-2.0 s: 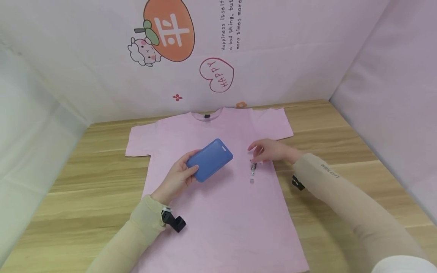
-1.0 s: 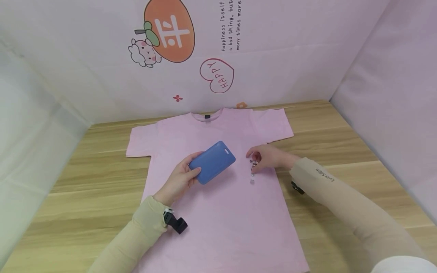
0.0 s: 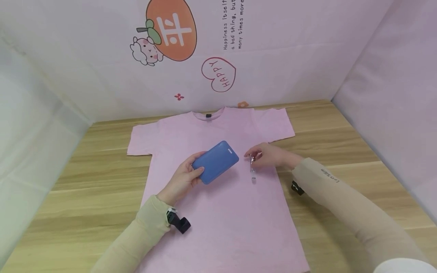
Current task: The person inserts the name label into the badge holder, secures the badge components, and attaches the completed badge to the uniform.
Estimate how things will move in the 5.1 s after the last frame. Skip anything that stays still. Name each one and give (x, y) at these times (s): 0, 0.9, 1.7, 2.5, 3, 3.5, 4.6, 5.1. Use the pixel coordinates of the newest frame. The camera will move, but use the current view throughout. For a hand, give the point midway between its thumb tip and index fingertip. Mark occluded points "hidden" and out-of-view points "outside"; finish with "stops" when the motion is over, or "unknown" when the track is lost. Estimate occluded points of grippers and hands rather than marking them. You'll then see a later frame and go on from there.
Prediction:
blue badge holder: (216, 162) (220, 161) (222, 160) (220, 160) (218, 160) (224, 157) (221, 163) (221, 166)
metal badge clip with clear strap: (253, 165) (250, 142) (244, 143) (241, 141) (240, 141) (232, 138) (227, 142) (227, 142)
left hand: (210, 160) (214, 159) (216, 158) (213, 158) (212, 160) (211, 155) (227, 147) (232, 148)
right hand: (253, 162) (252, 138) (247, 137) (244, 135) (244, 134) (237, 130) (232, 134) (231, 134)

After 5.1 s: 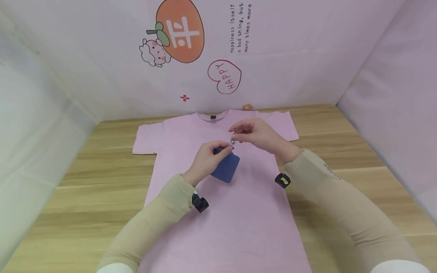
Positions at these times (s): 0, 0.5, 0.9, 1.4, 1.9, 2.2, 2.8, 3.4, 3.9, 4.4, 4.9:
blue badge holder: (225, 166) (223, 165) (222, 167) (221, 167) (220, 169) (219, 170) (219, 172) (219, 176) (221, 183) (229, 173) (229, 162)
metal badge clip with clear strap: (232, 143) (231, 143) (232, 145) (231, 145) (230, 146) (231, 147) (231, 148) (232, 145) (237, 155) (239, 151) (241, 144)
left hand: (237, 148) (235, 149) (235, 152) (235, 153) (234, 154) (235, 155) (235, 155) (233, 151) (238, 161) (235, 151) (230, 146)
right hand: (236, 135) (235, 135) (236, 137) (235, 138) (235, 139) (235, 141) (235, 141) (246, 134) (243, 148) (248, 146) (251, 141)

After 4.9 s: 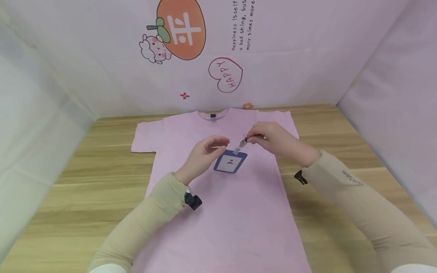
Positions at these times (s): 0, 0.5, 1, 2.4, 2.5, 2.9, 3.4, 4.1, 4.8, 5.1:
blue badge holder: (230, 162) (229, 166) (230, 169) (242, 169) (241, 170) (237, 173) stops
left hand: (232, 145) (242, 146) (240, 145) (236, 138) (237, 138) (238, 139) (239, 141) (238, 145) (240, 140) (239, 139)
right hand: (252, 141) (250, 139) (249, 131) (247, 140) (247, 140) (246, 141) (246, 141) (245, 142) (248, 141) (259, 133)

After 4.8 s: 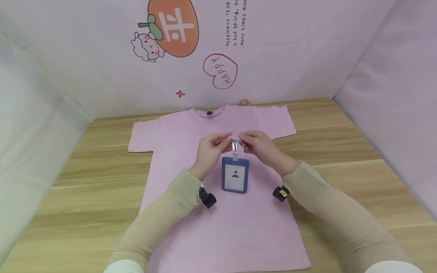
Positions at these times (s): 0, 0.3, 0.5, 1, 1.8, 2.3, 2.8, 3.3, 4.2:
metal badge clip with clear strap: (235, 146) (234, 143) (234, 143) (238, 144) (240, 145) (245, 146) stops
left hand: (236, 138) (235, 136) (235, 136) (239, 138) (242, 139) (247, 141) (247, 141) (248, 141) (250, 139)
right hand: (244, 138) (255, 129) (258, 126) (254, 131) (255, 137) stops

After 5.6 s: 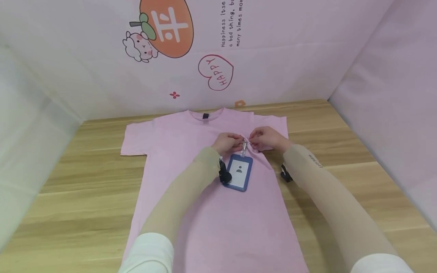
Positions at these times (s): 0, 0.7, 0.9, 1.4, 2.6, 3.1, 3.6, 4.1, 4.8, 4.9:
blue badge holder: (239, 173) (240, 171) (240, 171) (240, 171) (257, 170) (258, 170) (256, 170) (252, 173) stops

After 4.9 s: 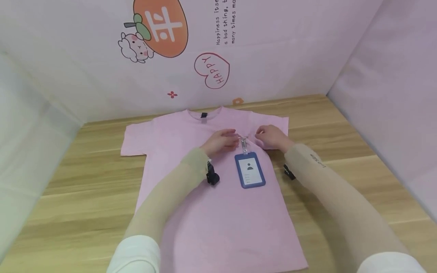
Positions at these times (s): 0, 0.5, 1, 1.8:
left hand: (241, 134) (243, 142) (242, 147) (214, 156)

